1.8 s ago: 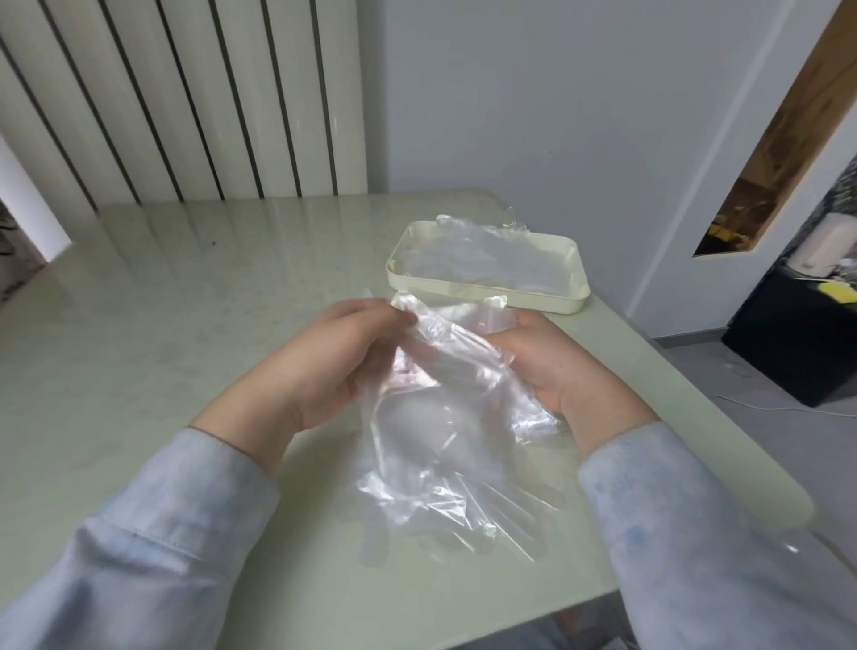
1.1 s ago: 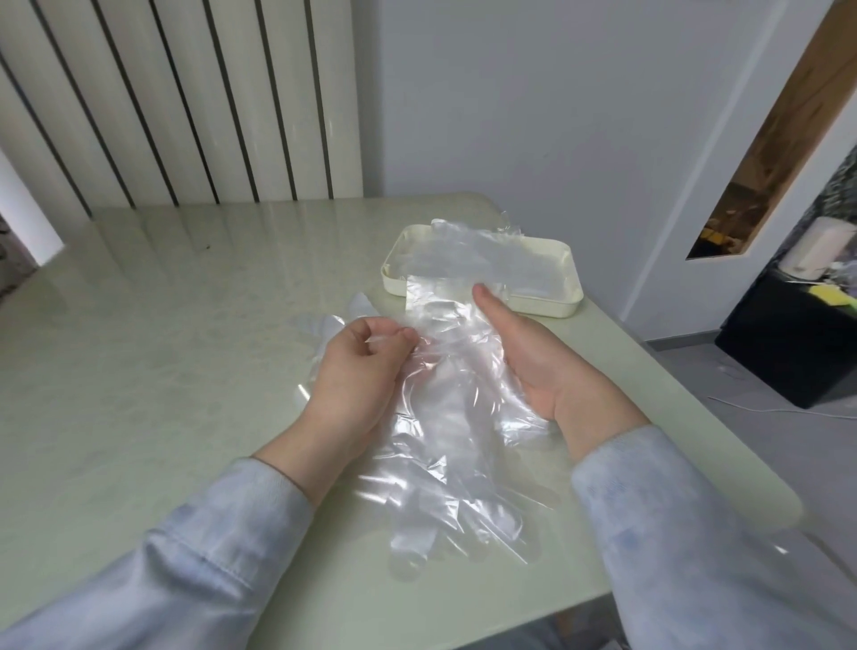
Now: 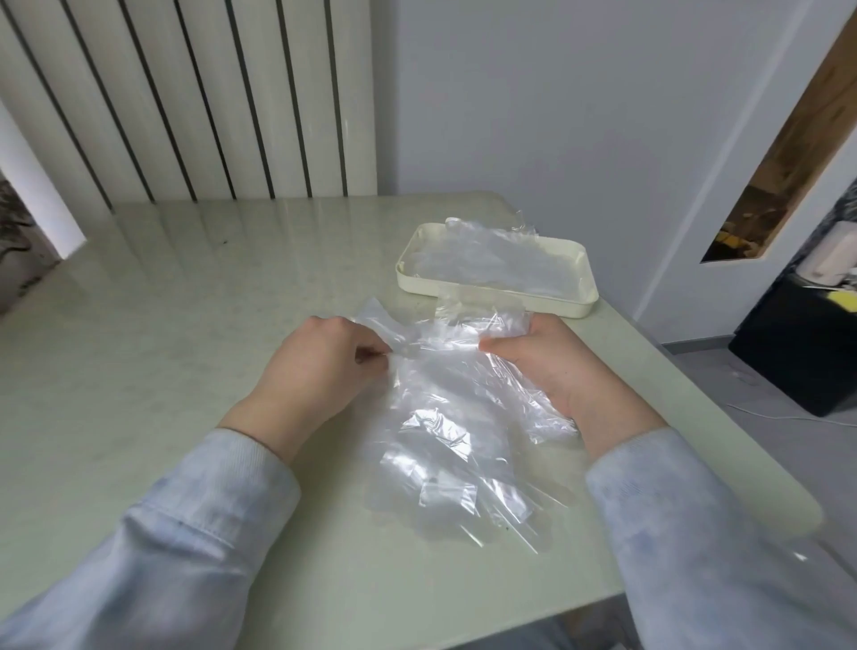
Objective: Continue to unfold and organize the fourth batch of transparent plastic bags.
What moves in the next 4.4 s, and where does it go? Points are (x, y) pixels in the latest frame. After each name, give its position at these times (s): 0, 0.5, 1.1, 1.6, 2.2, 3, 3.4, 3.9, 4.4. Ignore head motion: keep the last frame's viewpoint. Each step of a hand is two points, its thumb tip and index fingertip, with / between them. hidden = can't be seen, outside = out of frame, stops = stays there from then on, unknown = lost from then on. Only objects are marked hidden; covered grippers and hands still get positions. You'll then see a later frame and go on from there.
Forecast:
left hand: (377, 356)/(389, 355) (394, 282)/(405, 293) (444, 325)/(456, 326) (443, 332)/(448, 339) (433, 317)/(442, 323) (382, 360)/(404, 347) (353, 294)/(359, 308) (406, 315)/(424, 328) (321, 309)/(325, 288)
right hand: (479, 341)/(482, 336) (476, 340)/(478, 333) (475, 354)/(470, 339) (476, 357)/(464, 345) (462, 311)/(454, 309) (478, 334)/(482, 325) (481, 333)/(483, 327) (487, 336)/(486, 326) (481, 340)/(479, 324)

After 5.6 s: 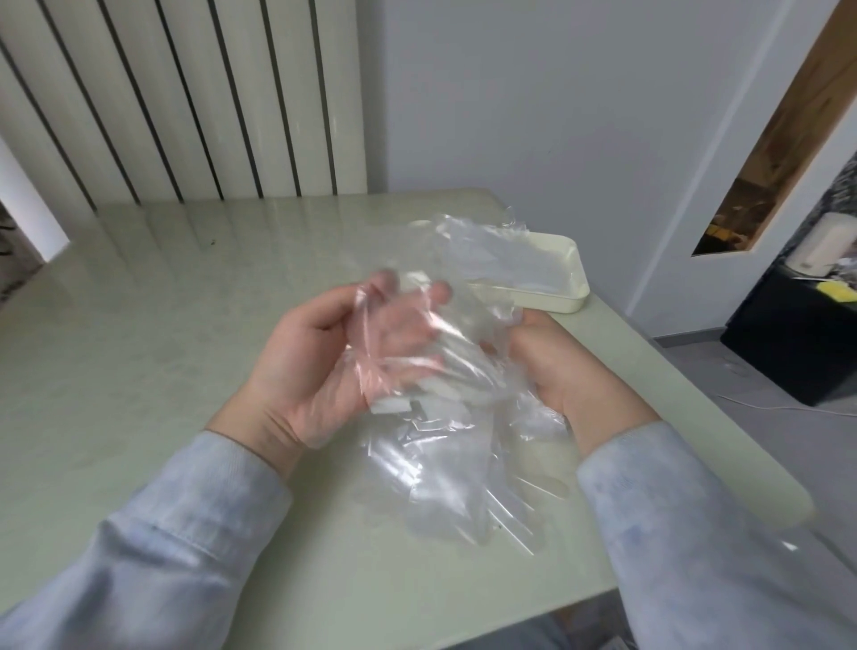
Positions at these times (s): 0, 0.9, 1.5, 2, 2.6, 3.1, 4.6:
bunch of clear plastic gloves: (453, 429) (454, 417) (451, 418) (466, 405) (460, 405) (463, 404) (466, 412)
left hand: (385, 294)/(393, 284) (414, 300)/(432, 303) (418, 304)/(428, 305) (393, 398)/(429, 321) (317, 296)/(332, 290) (281, 262)/(290, 257) (349, 285)/(356, 276)
right hand: (471, 342)/(458, 331) (474, 348)/(466, 334) (461, 329)/(453, 320) (480, 314)/(482, 309) (483, 315)/(488, 309) (485, 320)/(491, 315) (480, 323)/(486, 315)

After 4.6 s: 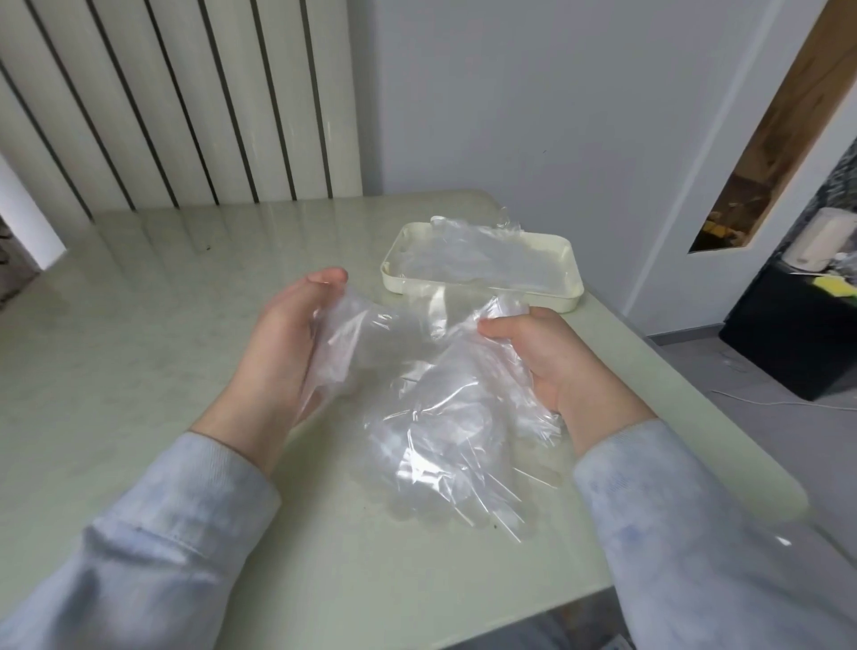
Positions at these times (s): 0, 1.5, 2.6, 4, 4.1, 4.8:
left hand: (342, 288)/(348, 279) (432, 378)/(444, 322) (442, 376)/(439, 347) (358, 365)/(384, 329) (354, 365)/(377, 333) (362, 289)/(368, 274)
right hand: (475, 324)/(480, 316) (467, 338)/(459, 324) (463, 340)/(461, 337) (460, 336)/(462, 326) (464, 335)/(465, 326) (468, 340)/(464, 322)

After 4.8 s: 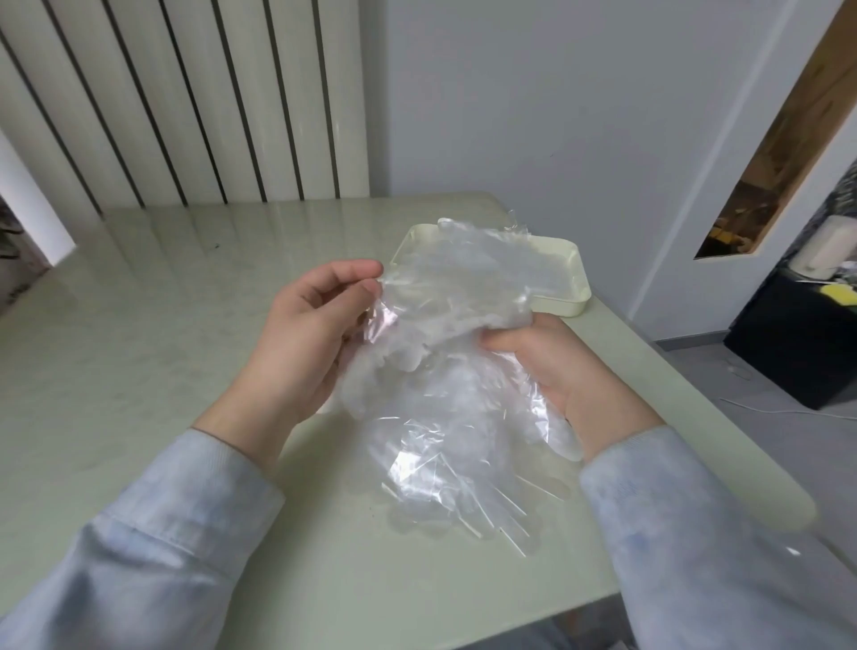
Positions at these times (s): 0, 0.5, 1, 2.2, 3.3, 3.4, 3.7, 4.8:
left hand: (371, 289)/(378, 275) (290, 262)/(287, 247) (355, 276)/(363, 267) (448, 424)/(454, 423) (413, 325)/(429, 321) (423, 335)/(415, 320) (419, 361)/(404, 326) (370, 368)/(379, 317)
right hand: (475, 342)/(472, 324) (474, 338)/(473, 329) (470, 341)/(472, 332) (472, 342)/(470, 335) (475, 350)/(468, 340) (468, 348)/(465, 339) (474, 317)/(474, 320) (464, 352)/(467, 341)

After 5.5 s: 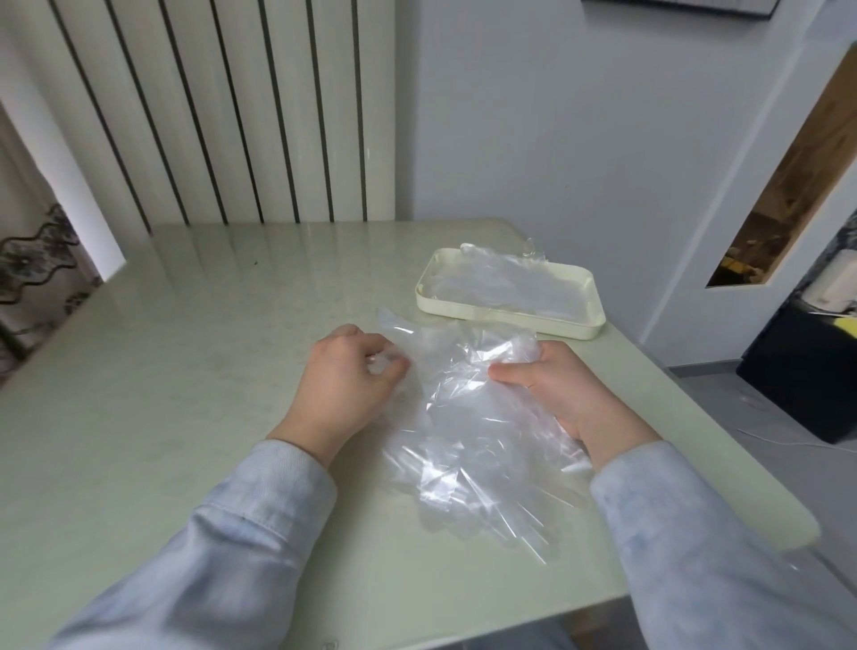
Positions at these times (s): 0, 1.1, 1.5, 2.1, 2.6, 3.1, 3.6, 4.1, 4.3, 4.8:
left hand: (400, 356)/(401, 356) (447, 394)/(449, 379) (436, 360)/(446, 368) (462, 366)/(481, 361) (390, 367)/(410, 343) (380, 335)/(385, 344) (358, 286)/(370, 319) (422, 385)/(424, 331) (438, 351)/(437, 354) (454, 389)/(450, 358)
right hand: (488, 370)/(491, 363) (485, 378)/(484, 368) (488, 370)/(485, 360) (487, 348)/(480, 348) (493, 356)/(495, 345) (492, 355)/(497, 345) (491, 356)/(495, 345) (491, 357)/(492, 352) stops

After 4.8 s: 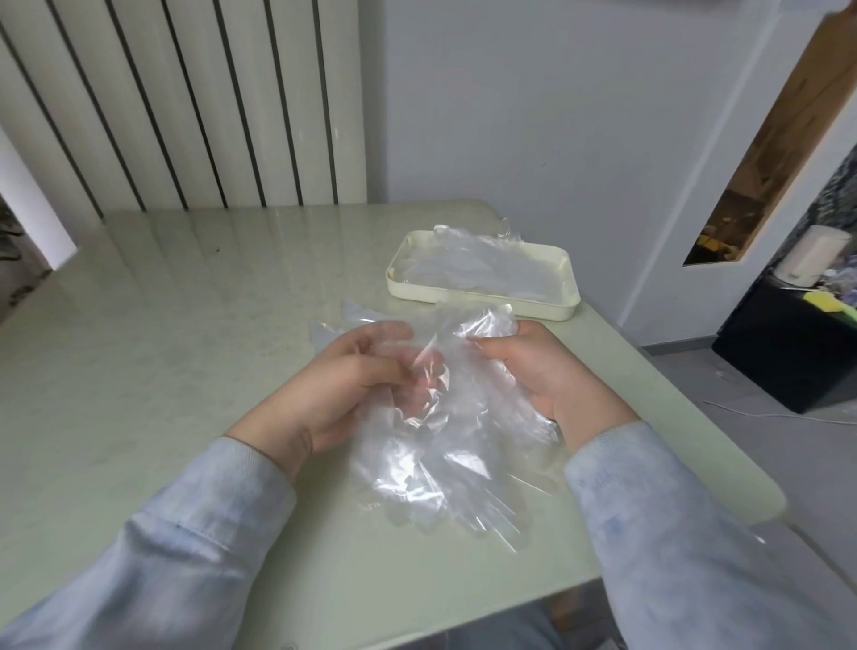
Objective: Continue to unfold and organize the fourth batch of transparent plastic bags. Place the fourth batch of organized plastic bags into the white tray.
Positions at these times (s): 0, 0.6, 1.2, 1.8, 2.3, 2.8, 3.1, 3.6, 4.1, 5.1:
bunch of clear plastic gloves: (453, 422) (453, 419) (450, 417) (453, 418) (455, 424) (453, 415) (455, 375) (452, 299) (457, 183) (477, 243)
left hand: (420, 378)/(416, 345) (418, 358)/(433, 305) (413, 327)/(430, 321) (430, 344)/(446, 352) (441, 323)/(443, 339) (427, 344)/(400, 309) (440, 345)/(423, 303) (435, 263)/(427, 271) (401, 219)/(406, 229) (447, 224)/(442, 221)
right hand: (456, 344)/(459, 342) (466, 359)/(458, 346) (463, 342)/(458, 339) (456, 330)/(457, 332) (462, 368)/(457, 353) (462, 359)/(458, 334) (471, 321)/(470, 301) (471, 241)/(468, 221) (483, 133)/(487, 120) (515, 229)/(521, 224)

